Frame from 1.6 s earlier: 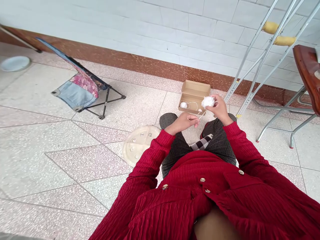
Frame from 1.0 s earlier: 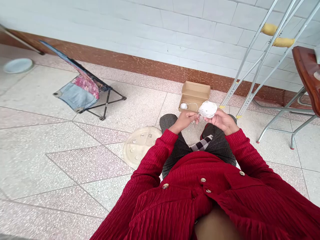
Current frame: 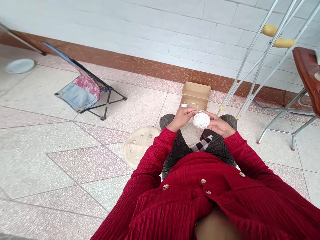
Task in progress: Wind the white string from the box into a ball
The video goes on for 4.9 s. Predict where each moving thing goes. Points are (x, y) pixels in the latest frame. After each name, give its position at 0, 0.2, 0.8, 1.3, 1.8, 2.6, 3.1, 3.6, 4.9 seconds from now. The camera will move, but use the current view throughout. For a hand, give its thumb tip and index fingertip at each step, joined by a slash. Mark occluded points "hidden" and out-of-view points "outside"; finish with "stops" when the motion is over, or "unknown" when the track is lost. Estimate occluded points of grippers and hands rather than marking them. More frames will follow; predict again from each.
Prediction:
large white string ball: (201, 121) (207, 105) (201, 120) (205, 122) (209, 110) (206, 121) (206, 111) (205, 127) (207, 113)
left hand: (197, 112)/(195, 117) (200, 119)/(197, 127) (198, 115)/(196, 120) (197, 113)/(195, 118) (200, 113)/(200, 117) (198, 114)/(197, 119) (201, 122)/(199, 128) (201, 113)/(200, 116) (200, 114)/(197, 122)
right hand: (204, 124)/(200, 114) (208, 108)/(208, 103) (204, 123)/(201, 116) (210, 125)/(202, 116) (212, 113)/(207, 104) (210, 124)/(202, 114) (205, 116)/(208, 107) (210, 129)/(201, 120) (209, 119)/(205, 102)

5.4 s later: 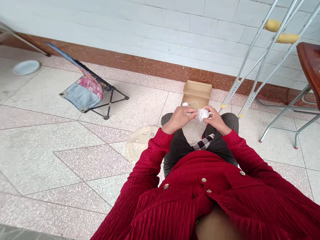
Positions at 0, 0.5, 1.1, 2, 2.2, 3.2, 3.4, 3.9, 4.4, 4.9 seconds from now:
large white string ball: (203, 115) (200, 125) (207, 108) (210, 100) (211, 103) (207, 109) (201, 124) (203, 121) (206, 120) (208, 119)
left hand: (198, 114)/(197, 119) (201, 110)/(199, 115) (202, 124)/(198, 130) (203, 123)/(200, 130) (203, 125)/(200, 131) (202, 123)/(199, 129) (197, 115)/(195, 120) (197, 113)/(195, 119) (201, 121)/(198, 128) (199, 115)/(196, 122)
right hand: (202, 121)/(202, 109) (203, 128)/(197, 116) (205, 113)/(209, 103) (212, 103)/(213, 94) (208, 110)/(212, 100) (206, 114)/(209, 105) (202, 127)/(201, 119) (206, 121)/(201, 113) unknown

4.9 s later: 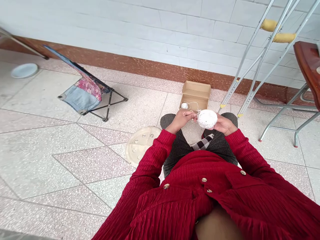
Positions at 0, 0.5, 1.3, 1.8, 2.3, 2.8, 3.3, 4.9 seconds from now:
large white string ball: (207, 119) (207, 107) (210, 99) (203, 119) (207, 126) (209, 100) (210, 118) (207, 100)
left hand: (198, 115)/(196, 121) (201, 122)/(198, 129) (202, 121)/(200, 127) (198, 121)/(198, 124) (197, 115)/(198, 119) (201, 120)/(201, 125) (182, 98)/(184, 104) (201, 120)/(200, 126)
right hand: (210, 120)/(203, 113) (206, 113)/(208, 104) (212, 102)/(212, 96) (204, 122)/(203, 114) (210, 127)/(202, 120) (211, 99)/(207, 94) (211, 115)/(200, 105) (206, 105)/(208, 96)

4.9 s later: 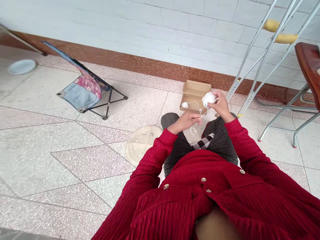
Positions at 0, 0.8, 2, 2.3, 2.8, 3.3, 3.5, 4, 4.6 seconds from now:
large white string ball: (209, 100) (206, 119) (215, 96) (224, 83) outside outside (209, 34) (194, 84) (191, 99)
left hand: (202, 119)/(200, 126) (198, 113)/(198, 113) (204, 93)/(206, 94) (208, 92)/(207, 103) (203, 83)/(203, 92) (196, 111)/(195, 116) (191, 109)/(191, 102) (196, 96)/(197, 105) (186, 90)/(187, 94)
right hand: (207, 105)/(209, 95) (210, 120)/(199, 108) (219, 91)/(210, 89) (228, 77)/(219, 76) outside outside (215, 26)/(214, 15) (197, 86)/(194, 74) (194, 100)/(193, 92)

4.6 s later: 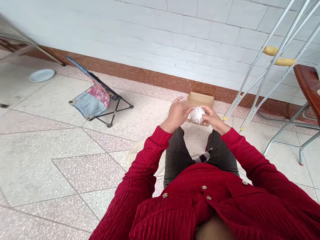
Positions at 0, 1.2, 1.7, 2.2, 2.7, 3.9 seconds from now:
large white string ball: (197, 115) (201, 112) (205, 116) (218, 100) (210, 122) (212, 101)
left hand: (193, 107)/(194, 111) (202, 101)/(200, 107) (207, 102)/(205, 106) (210, 121)/(208, 128) unknown
right hand: (199, 116)/(199, 108) (204, 119)/(206, 110) (207, 123)/(206, 109) (214, 108)/(220, 95) (216, 125)/(209, 113) (214, 106)/(211, 96)

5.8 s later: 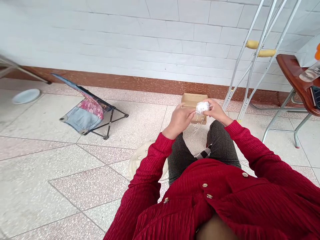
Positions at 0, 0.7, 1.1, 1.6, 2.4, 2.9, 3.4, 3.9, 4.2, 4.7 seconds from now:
large white string ball: (202, 107) (210, 95) (204, 122) (210, 94) (203, 119) (210, 100) (209, 90) (215, 90) (207, 109) (211, 119)
left hand: (196, 113)/(198, 115) (206, 121)/(206, 127) (196, 113)/(196, 115) (203, 117)/(204, 122) (195, 113)/(196, 117) (200, 116)/(201, 119) (200, 111)/(199, 102) (207, 121)/(206, 127) (200, 117)/(201, 122) (204, 118)/(203, 122)
right hand: (202, 114)/(202, 104) (207, 100)/(212, 91) (208, 125)/(202, 117) (212, 98)/(210, 88) (207, 125)/(200, 115) (214, 105)/(209, 96) (213, 93)/(208, 85) (213, 97)/(213, 81) (207, 115)/(204, 103) (217, 123)/(207, 112)

